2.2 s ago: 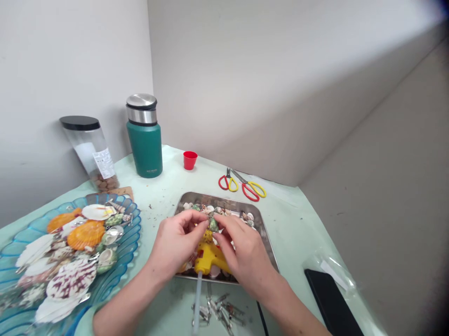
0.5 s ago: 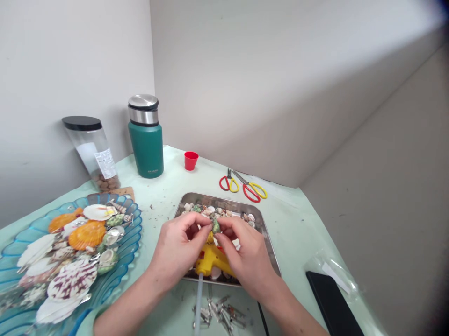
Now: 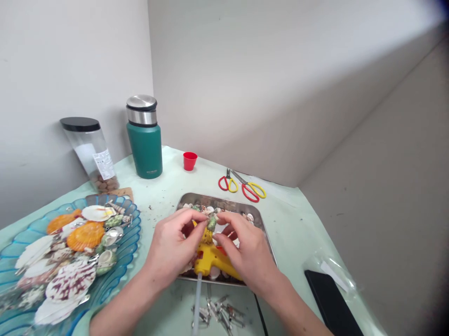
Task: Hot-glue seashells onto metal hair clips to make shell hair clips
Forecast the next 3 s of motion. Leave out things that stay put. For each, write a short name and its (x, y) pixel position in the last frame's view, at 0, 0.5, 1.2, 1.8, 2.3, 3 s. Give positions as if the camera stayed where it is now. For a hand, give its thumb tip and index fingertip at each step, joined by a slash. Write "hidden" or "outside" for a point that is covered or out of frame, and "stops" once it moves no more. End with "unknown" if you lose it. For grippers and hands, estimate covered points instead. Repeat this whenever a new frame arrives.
green spiral shell on a hair clip: (213, 222) (213, 221) (235, 228) (236, 231) stops
left hand: (204, 222)/(206, 224) (203, 221)/(207, 223) (193, 234)/(194, 235) (162, 253)/(162, 251) (190, 248)/(189, 244) (182, 246)/(187, 245)
right hand: (222, 235)/(216, 219) (228, 230)/(222, 220) (234, 231)/(227, 214) (241, 229)/(234, 229) (263, 221)/(256, 226) (256, 225)/(252, 229)

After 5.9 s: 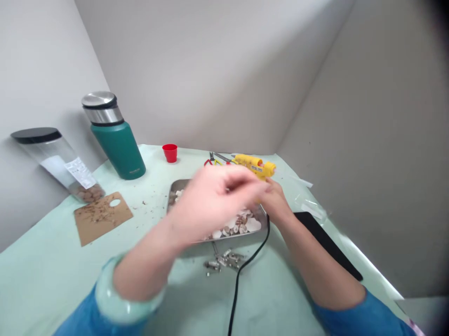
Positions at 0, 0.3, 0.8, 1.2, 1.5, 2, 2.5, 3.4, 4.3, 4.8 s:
yellow hot glue gun: (258, 169) (261, 183) (252, 187) (229, 178) (231, 178) (231, 176) (232, 172) (232, 176) (231, 182) (237, 178)
cream scallop shell: hidden hidden hidden hidden hidden hidden (206, 189) (203, 200) (202, 206) (199, 205)
left hand: (257, 205)/(258, 214) (208, 211)/(208, 204) (205, 209)/(205, 196) (208, 210)/(204, 197) (207, 213)/(202, 195) (196, 205)/(198, 201) (214, 190)/(216, 184) (206, 192)/(209, 195) (202, 201)/(201, 201) (192, 201)/(194, 203)
right hand: (247, 183)/(245, 180) (251, 192)/(249, 189) (244, 198)/(244, 195) (223, 193)/(225, 194) (223, 191)/(225, 192) (225, 189)/(226, 187) (218, 191)/(219, 188) (222, 191)/(222, 187) (221, 195)/(221, 191) (226, 190)/(225, 186)

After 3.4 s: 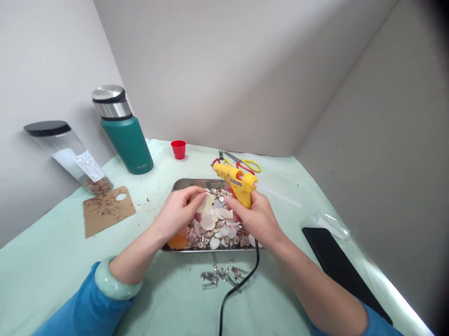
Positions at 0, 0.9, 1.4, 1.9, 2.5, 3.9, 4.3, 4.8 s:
cream scallop shell: (205, 205) (204, 210) (202, 208) (199, 207) (198, 201) hidden hidden (196, 213)
left hand: (209, 196)/(212, 199) (205, 204)/(204, 204) (195, 204)/(197, 205) (201, 198)/(201, 201) (203, 191)/(200, 191) (201, 204)/(200, 206) (196, 199)/(195, 201) (199, 205)/(202, 196)

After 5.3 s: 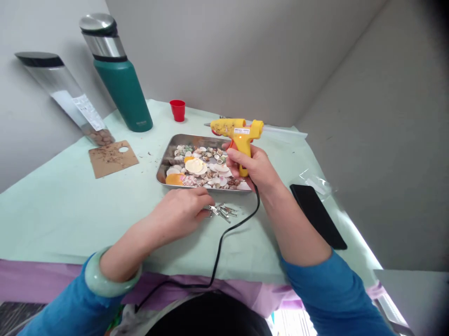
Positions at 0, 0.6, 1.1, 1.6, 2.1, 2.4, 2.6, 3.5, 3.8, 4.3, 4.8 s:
yellow hot glue gun: (240, 133) (250, 142) (248, 145) (238, 162) (242, 165) (237, 170) (239, 172) (228, 139) (243, 139) (250, 139) (246, 143)
left hand: (207, 209)/(213, 209) (167, 202)/(171, 206) (206, 197)/(213, 189) (198, 200)/(210, 196) (198, 202)/(209, 196) (232, 230)/(237, 218) (234, 232)/(237, 220) unknown
right hand: (228, 150)/(225, 148) (238, 159)/(237, 154) (239, 159)/(240, 156) (234, 174)/(235, 165) (239, 176)/(239, 167) (237, 183)/(237, 172) (237, 186)/(235, 174) (220, 152)/(221, 150) (232, 152)/(232, 150) (235, 153)/(235, 148) (232, 156)/(234, 151)

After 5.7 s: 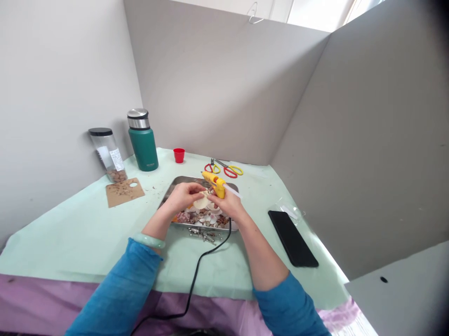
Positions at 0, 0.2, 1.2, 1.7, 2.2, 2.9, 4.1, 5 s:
yellow hot glue gun: (217, 184) (216, 185) (224, 180) (225, 179) (223, 180) stops
orange scallop shell: hidden hidden hidden (187, 199) (196, 195) (208, 192) (202, 195) (195, 180)
left hand: (202, 195)/(203, 192) (200, 198)/(205, 193) (196, 198)/(201, 196) (185, 199)/(190, 197) (193, 199)/(194, 198) (207, 187)/(207, 184) (207, 188)/(206, 190) (191, 176)/(188, 176)
right hand: (209, 196)/(212, 191) (209, 197)/(212, 191) (217, 189)/(219, 186) (218, 187)/(220, 185) (215, 189)/(217, 186) (216, 189)/(216, 185) (211, 192)/(213, 187) (211, 191)/(212, 189)

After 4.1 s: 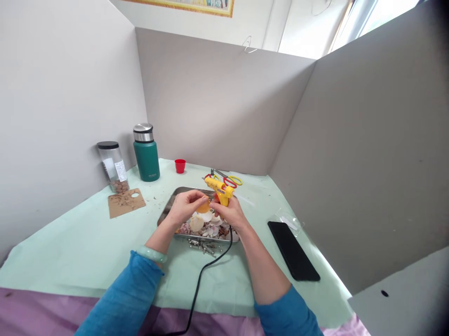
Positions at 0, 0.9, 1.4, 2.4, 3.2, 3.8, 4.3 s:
yellow hot glue gun: (222, 190) (221, 191) (218, 194) (203, 205) (204, 207) stops
orange scallop shell: (203, 205) (196, 191) (206, 194) hidden hidden hidden hidden
left hand: (208, 199)/(207, 201) (192, 187)/(189, 186) (201, 194)/(201, 192) (193, 192)/(200, 186) (197, 191)/(203, 189) (201, 191)/(206, 190) (201, 192)/(206, 191)

